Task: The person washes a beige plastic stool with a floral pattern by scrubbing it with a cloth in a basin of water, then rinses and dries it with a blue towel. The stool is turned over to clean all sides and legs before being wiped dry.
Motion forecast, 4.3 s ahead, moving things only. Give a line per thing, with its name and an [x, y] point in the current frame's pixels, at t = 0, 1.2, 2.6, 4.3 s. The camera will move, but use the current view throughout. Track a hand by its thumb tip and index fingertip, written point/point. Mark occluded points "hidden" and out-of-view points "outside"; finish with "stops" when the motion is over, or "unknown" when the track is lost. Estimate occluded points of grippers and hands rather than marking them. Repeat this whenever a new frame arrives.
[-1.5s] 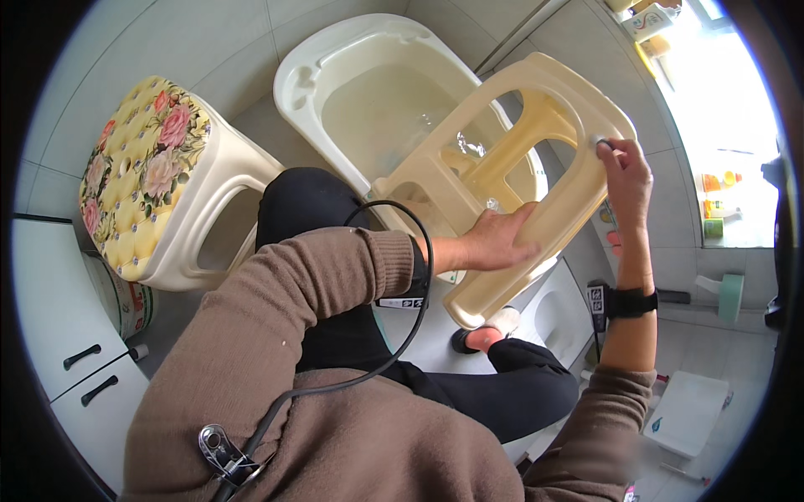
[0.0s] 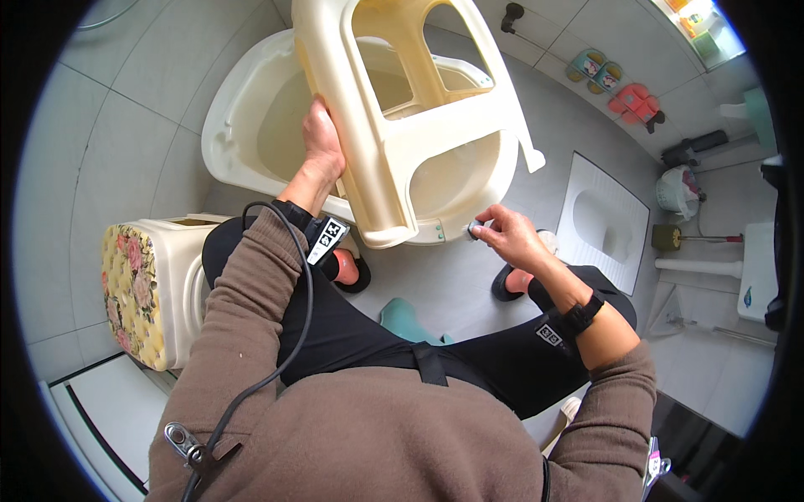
beige plastic stool: [402, 113] [386, 109] [414, 137] [413, 123]
dark green long-handled brush: [479, 228] [465, 218] [430, 257] [409, 213]
left hand: [323, 92]/[345, 94] [302, 111]/[328, 99] [312, 110]/[341, 111] [311, 123]/[316, 135]
right hand: [473, 228]/[481, 221] [464, 218]/[472, 209] [428, 264]/[435, 253] [410, 221]/[413, 210]

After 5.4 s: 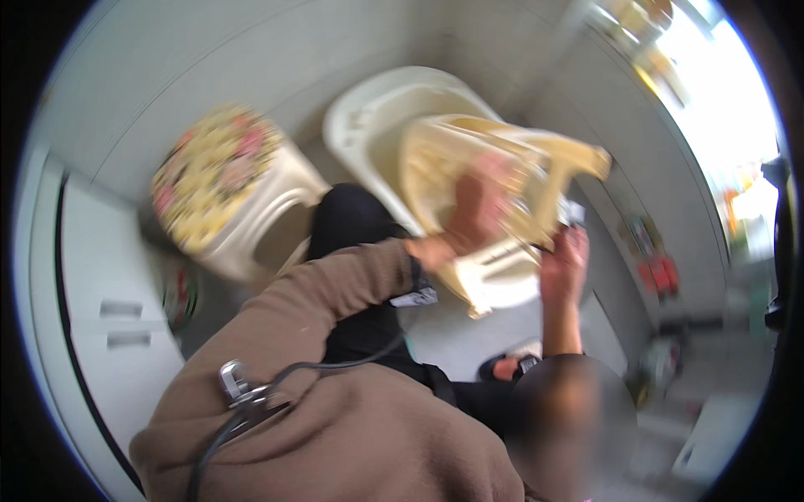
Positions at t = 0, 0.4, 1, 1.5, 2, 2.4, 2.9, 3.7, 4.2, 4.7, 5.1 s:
beige plastic stool: [484, 195] [484, 195] [484, 195] [484, 195] [491, 196] [483, 172] [479, 149] [482, 160] [483, 158] [473, 155] [463, 158]
dark green long-handled brush: [563, 232] [513, 181] [197, 183] [211, 176] stops
grey-beige washcloth: hidden hidden hidden hidden hidden hidden hidden [528, 219] [456, 225] [431, 228] [440, 195]
left hand: [509, 202]/[500, 164] [490, 209]/[493, 179] [217, 179]/[219, 166] [400, 205]/[403, 185] [475, 214]/[466, 217] [432, 104]/[427, 125] [430, 100]/[419, 121] [424, 113]/[423, 133] [426, 126]/[423, 139] [425, 144]/[430, 154] [423, 140]/[423, 146]
right hand: [569, 233]/[572, 221] [542, 158]/[531, 140] [431, 181]/[428, 175] [514, 281]/[521, 278] [483, 281]/[481, 293] [481, 288]/[481, 294] [449, 247]/[453, 237] [541, 231]/[535, 221] [457, 242]/[461, 241] [426, 233]/[427, 229] [430, 200]/[434, 197]

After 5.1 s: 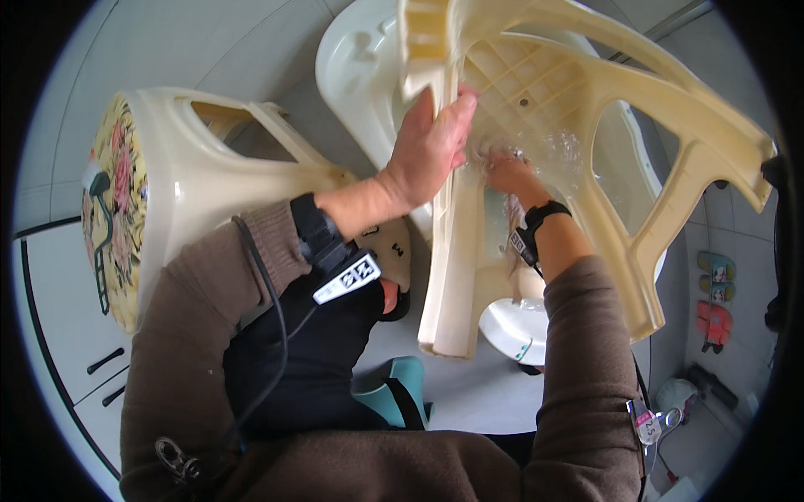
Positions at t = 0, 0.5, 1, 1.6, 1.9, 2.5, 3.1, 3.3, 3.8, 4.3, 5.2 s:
beige plastic stool: [553, 151] [570, 199] [585, 219] [573, 168] [573, 182] [548, 167] [523, 165] [536, 173] [566, 204] [566, 215] [550, 169]
grey-beige washcloth: [498, 156] [468, 236] [487, 233] [494, 219] [497, 212] [503, 199] [503, 167] [499, 236] [467, 243] [536, 244] [448, 126]
left hand: [474, 101]/[475, 107] [468, 79]/[476, 83] [484, 148]/[484, 115] [502, 243]/[492, 154] [490, 218]/[480, 143] [423, 192]/[437, 165] [422, 187]/[442, 175] [429, 179]/[449, 179] [448, 189]/[460, 196] [459, 217]/[466, 214] [331, 134]/[368, 114]
right hand: [482, 163]/[488, 155] [461, 261]/[460, 252] [470, 260]/[479, 253] [499, 162]/[506, 163] [481, 193]/[484, 196] [494, 226]/[494, 218] [498, 194]/[500, 189] [488, 267]/[492, 257] [460, 252]/[469, 247] [534, 246]/[542, 244] [434, 139]/[441, 129]

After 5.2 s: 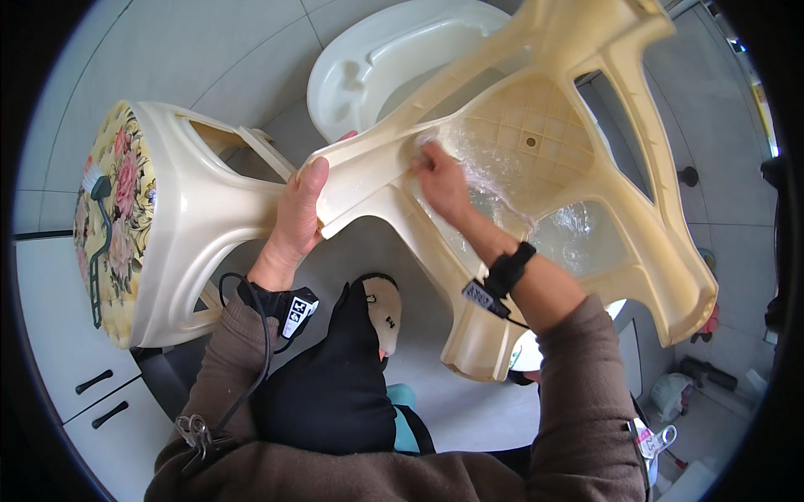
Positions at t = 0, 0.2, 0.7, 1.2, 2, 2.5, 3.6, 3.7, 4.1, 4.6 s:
beige plastic stool: [521, 176] [524, 181] [505, 165] [521, 176] [506, 179] [523, 195] [522, 194] [524, 195] [523, 198] [529, 202]
grey-beige washcloth: [426, 149] [390, 175] [464, 141] [350, 180] [444, 165] [460, 263] [411, 182] [405, 176] [387, 176] [424, 166]
left hand: [325, 155]/[355, 138] [347, 191]/[354, 157] [334, 199]/[357, 162] [301, 150]/[355, 140] [352, 167]/[358, 160] [361, 171]/[358, 171] [351, 172]/[384, 166] [361, 184]/[388, 172] [355, 172]/[388, 180] [369, 178]/[388, 174]
right hand: [414, 162]/[419, 153] [387, 204]/[388, 194] [452, 141]/[462, 138] [351, 205]/[354, 199] [438, 149]/[441, 153] [465, 287]/[464, 283] [407, 189]/[418, 185] [405, 183]/[410, 175] [388, 207]/[383, 189] [426, 195]/[417, 176]

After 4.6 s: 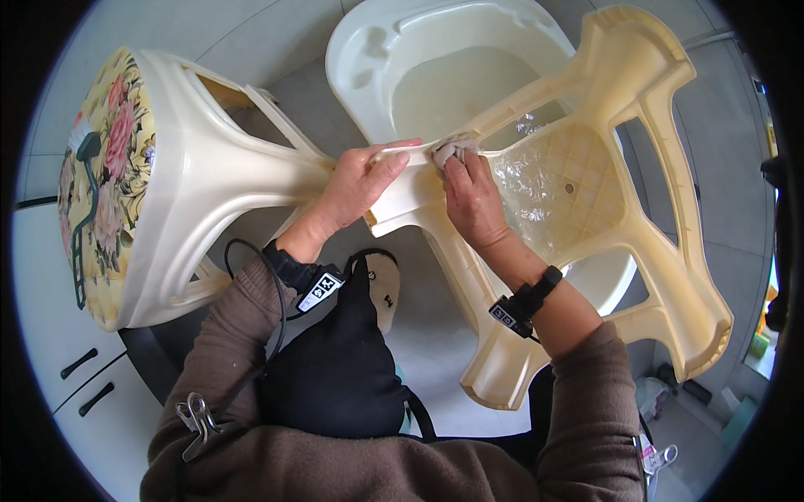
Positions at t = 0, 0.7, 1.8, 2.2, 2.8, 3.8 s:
beige plastic stool: [559, 207] [562, 204] [566, 214] [575, 216] [554, 201] [558, 218]
grey-beige washcloth: [455, 149] [499, 181] [474, 149] [498, 170] [475, 238] [491, 187]
left hand: [401, 155]/[417, 151] [412, 166]/[418, 144] [411, 175]/[417, 157] [425, 195]/[431, 176] [363, 109]/[409, 97] [448, 237]/[469, 203]
right hand: [452, 179]/[447, 159] [490, 184]/[498, 181] [456, 188]/[456, 174] [500, 152]/[497, 157] [457, 212]/[460, 224] [486, 197]/[487, 186]

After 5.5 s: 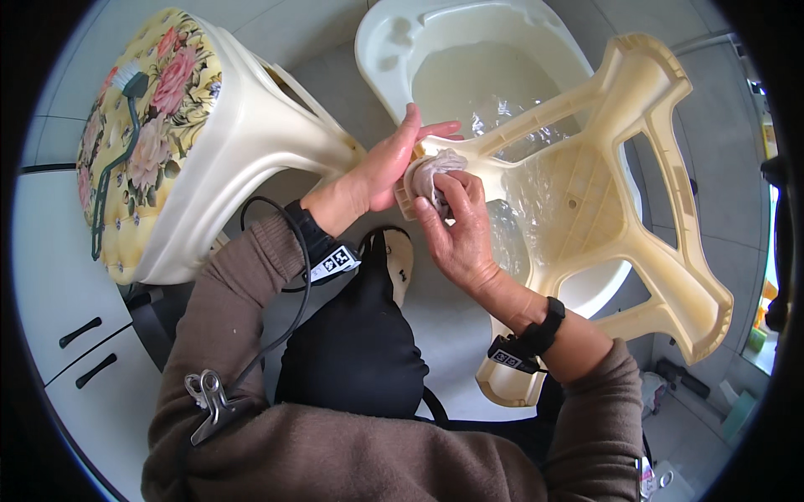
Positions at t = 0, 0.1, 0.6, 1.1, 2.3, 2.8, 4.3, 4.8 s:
grey-beige washcloth: [436, 176] [441, 165] [479, 151] [491, 149] [514, 177] [464, 169] [527, 124] [512, 155]
left hand: [414, 105]/[461, 133] [424, 96]/[469, 134] [429, 98]/[466, 137] [433, 106]/[459, 137] [436, 149]/[443, 129] [424, 172]/[445, 144] [436, 171]/[459, 146] [441, 175]/[456, 151]
right hand: [425, 207]/[433, 185] [430, 191]/[433, 171] [474, 161]/[479, 154] [490, 162]/[481, 147] [508, 176]/[509, 165] [463, 200]/[451, 179] [518, 142]/[521, 124] [513, 148]/[515, 147]

